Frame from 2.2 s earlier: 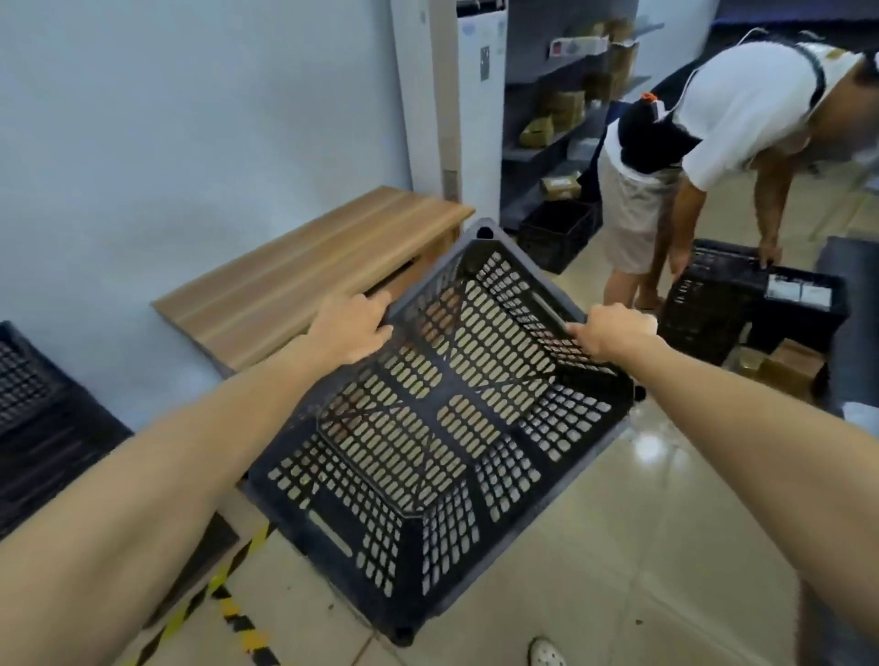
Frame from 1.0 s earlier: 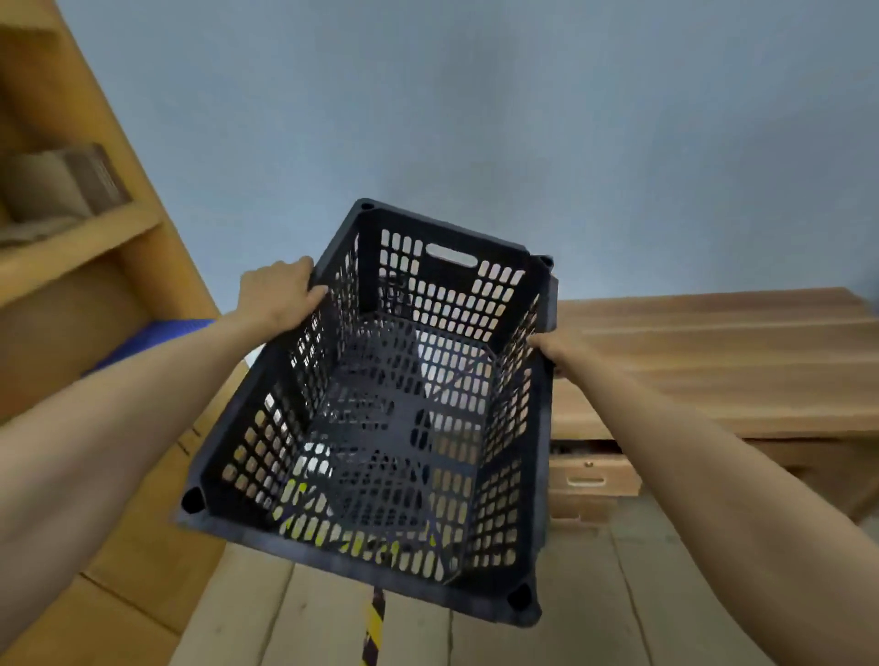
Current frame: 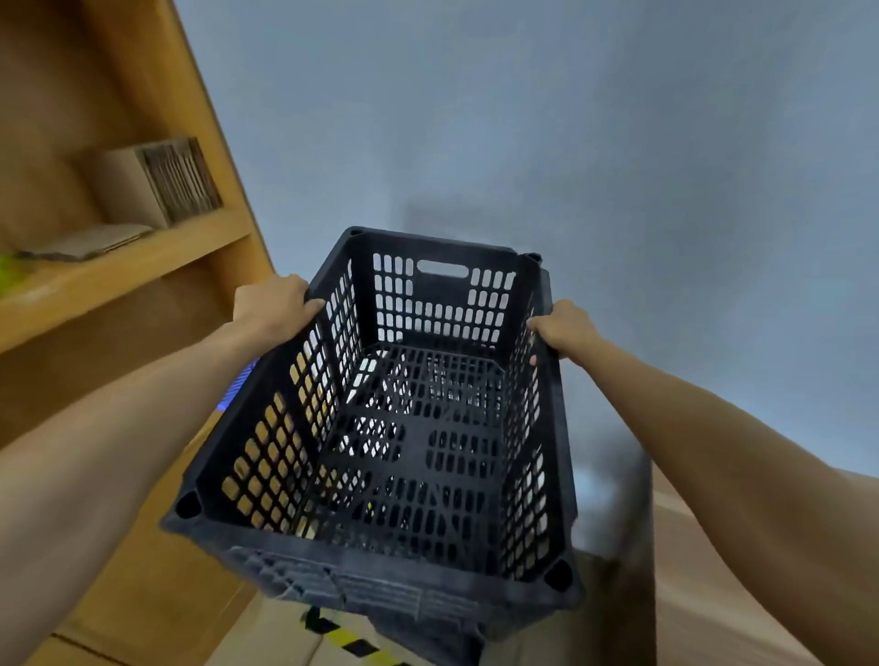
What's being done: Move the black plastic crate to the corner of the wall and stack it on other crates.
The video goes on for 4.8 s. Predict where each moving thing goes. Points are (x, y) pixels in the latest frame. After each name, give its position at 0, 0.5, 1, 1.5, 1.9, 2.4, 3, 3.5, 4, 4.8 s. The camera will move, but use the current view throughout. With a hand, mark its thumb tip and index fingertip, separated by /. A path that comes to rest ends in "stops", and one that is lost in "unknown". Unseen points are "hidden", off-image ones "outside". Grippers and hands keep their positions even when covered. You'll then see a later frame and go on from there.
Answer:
black plastic crate: (405, 433) (393, 382) (398, 375) (402, 374) (396, 374) (398, 380) (385, 383) (375, 385) (401, 382) (448, 377)
black plastic crate: (419, 501) (419, 501) (419, 501) (419, 501) (419, 501) (419, 501) (419, 501) (419, 501) (419, 501) (490, 513)
black plastic crate: (386, 589) (386, 589) (386, 589) (386, 589) (386, 589) (386, 589) (386, 589) (386, 589) (386, 589) (499, 562)
black plastic crate: hidden hidden hidden hidden (426, 637) (426, 637) (426, 637) (426, 637) (426, 637) (569, 607)
left hand: (322, 294)/(298, 301) (349, 263)/(335, 268) (351, 261)/(342, 268) (341, 271)/(340, 269) (330, 285)/(325, 280) (325, 320)/(317, 289) (521, 395)/(490, 358) (481, 399)/(484, 347) (459, 409)/(471, 356) (474, 382)/(451, 380)
right hand: (533, 323)/(538, 331) (516, 302)/(520, 308) (514, 293)/(523, 302) (506, 305)/(537, 293) (502, 315)/(525, 296) (511, 313)/(528, 291) (493, 309)/(520, 286) (504, 311)/(500, 306) (493, 350)/(490, 328) (496, 350)/(501, 327)

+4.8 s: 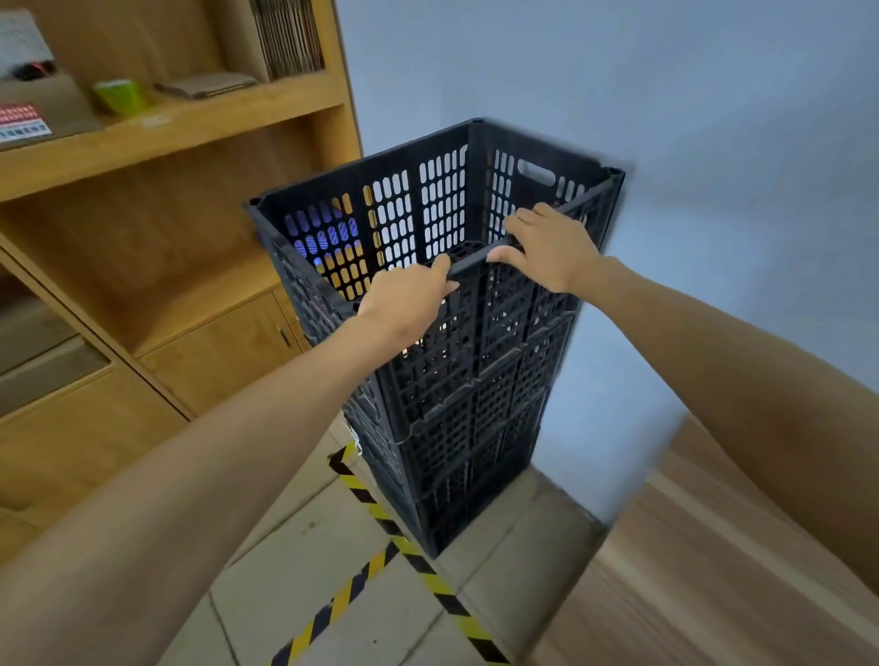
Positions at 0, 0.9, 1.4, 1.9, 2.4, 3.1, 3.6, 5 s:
black plastic crate: (433, 268) (416, 279) (404, 284) (414, 306) (426, 335) (438, 344) (441, 334) (375, 266)
black plastic crate: (460, 419) (456, 433) (453, 433) (461, 444) (464, 469) (468, 483) (460, 477) (419, 434)
black plastic crate: (464, 467) (411, 491) (396, 494) (387, 530) (367, 572) (360, 583) (378, 574) (271, 407)
black plastic crate: (467, 505) (408, 528) (392, 530) (376, 572) (350, 617) (347, 624) (365, 614) (253, 425)
left hand: (451, 278)/(433, 271) (420, 296)/(402, 289) (408, 296)/(390, 293) (367, 319)/(356, 306) (351, 314)/(358, 326) (372, 307)/(326, 348) (356, 294)/(322, 327) (314, 196)/(301, 219)
right hand: (488, 254)/(516, 237) (464, 272)/(506, 251) (451, 273)/(499, 258) (415, 300)/(478, 290) (408, 328)/(487, 331) (414, 356)/(485, 353) (400, 341)/(470, 353) (338, 269)/(365, 252)

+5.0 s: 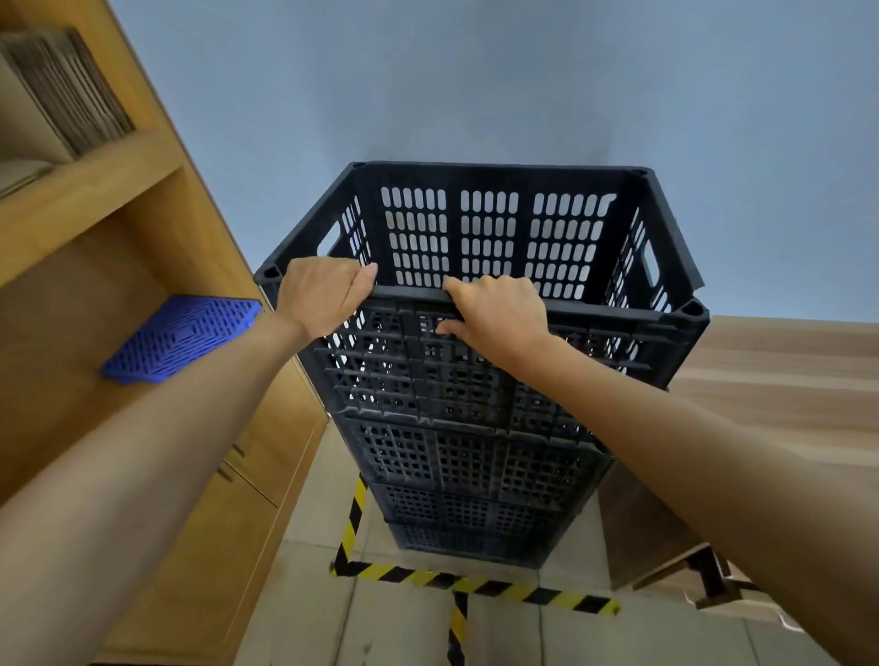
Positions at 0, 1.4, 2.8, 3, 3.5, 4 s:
black plastic crate: (483, 302) (484, 294) (450, 258) (459, 254) (457, 255) (471, 255)
black plastic crate: (467, 464) (469, 446) (431, 397) (438, 390) (435, 393) (457, 401)
black plastic crate: (464, 512) (454, 501) (423, 440) (425, 432) (421, 435) (453, 451)
black plastic crate: (464, 545) (445, 536) (419, 467) (416, 460) (411, 463) (445, 481)
left hand: (368, 260)/(337, 296) (446, 316)/(430, 287) (380, 274)/(362, 252) (400, 270)/(387, 249) (409, 271)/(395, 243) (406, 274)/(389, 255)
right hand: (438, 326)/(459, 294) (625, 298)/(611, 287) (547, 279)/(525, 257) (557, 266)/(543, 253) (577, 271)/(555, 259) (573, 273)/(557, 254)

